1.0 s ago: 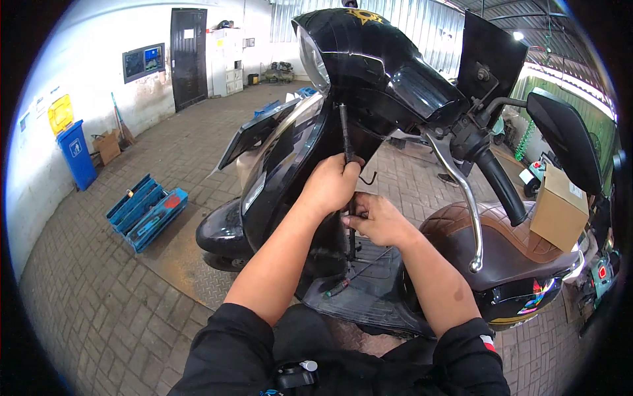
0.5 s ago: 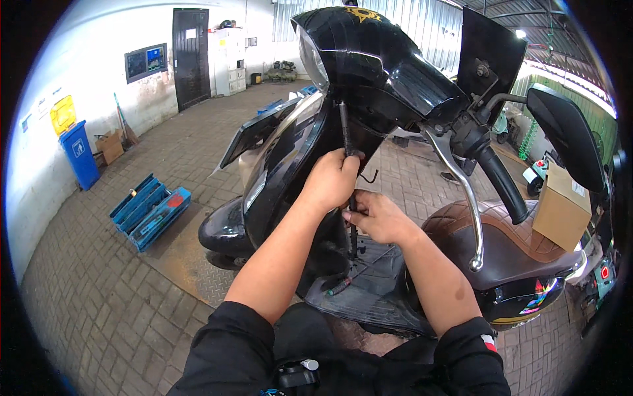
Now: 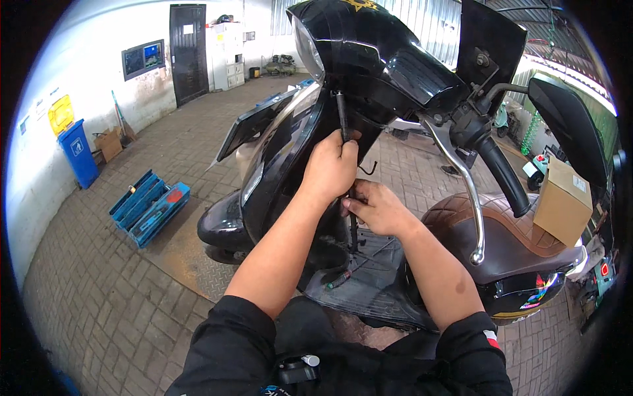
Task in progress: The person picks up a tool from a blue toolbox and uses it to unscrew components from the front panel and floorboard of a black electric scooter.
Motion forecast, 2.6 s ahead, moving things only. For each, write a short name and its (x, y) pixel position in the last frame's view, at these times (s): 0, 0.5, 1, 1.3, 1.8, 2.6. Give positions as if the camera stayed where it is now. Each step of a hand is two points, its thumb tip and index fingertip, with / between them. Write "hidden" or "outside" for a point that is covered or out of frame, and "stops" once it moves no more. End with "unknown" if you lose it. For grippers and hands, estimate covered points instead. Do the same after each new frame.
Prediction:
black T-handle socket wrench: (351, 184) (350, 176) (351, 191) (378, 273) (414, 318) (405, 317)
left hand: (352, 141)/(352, 136) (342, 106)/(319, 99) (349, 118)/(334, 114) (370, 232)/(364, 228) (356, 279)/(348, 279) (440, 269)/(454, 238)
right hand: (344, 204)/(351, 201) (337, 199)/(352, 196) (338, 210)/(353, 208) (365, 284)/(376, 281) (401, 329)/(406, 326) (390, 298)/(383, 297)

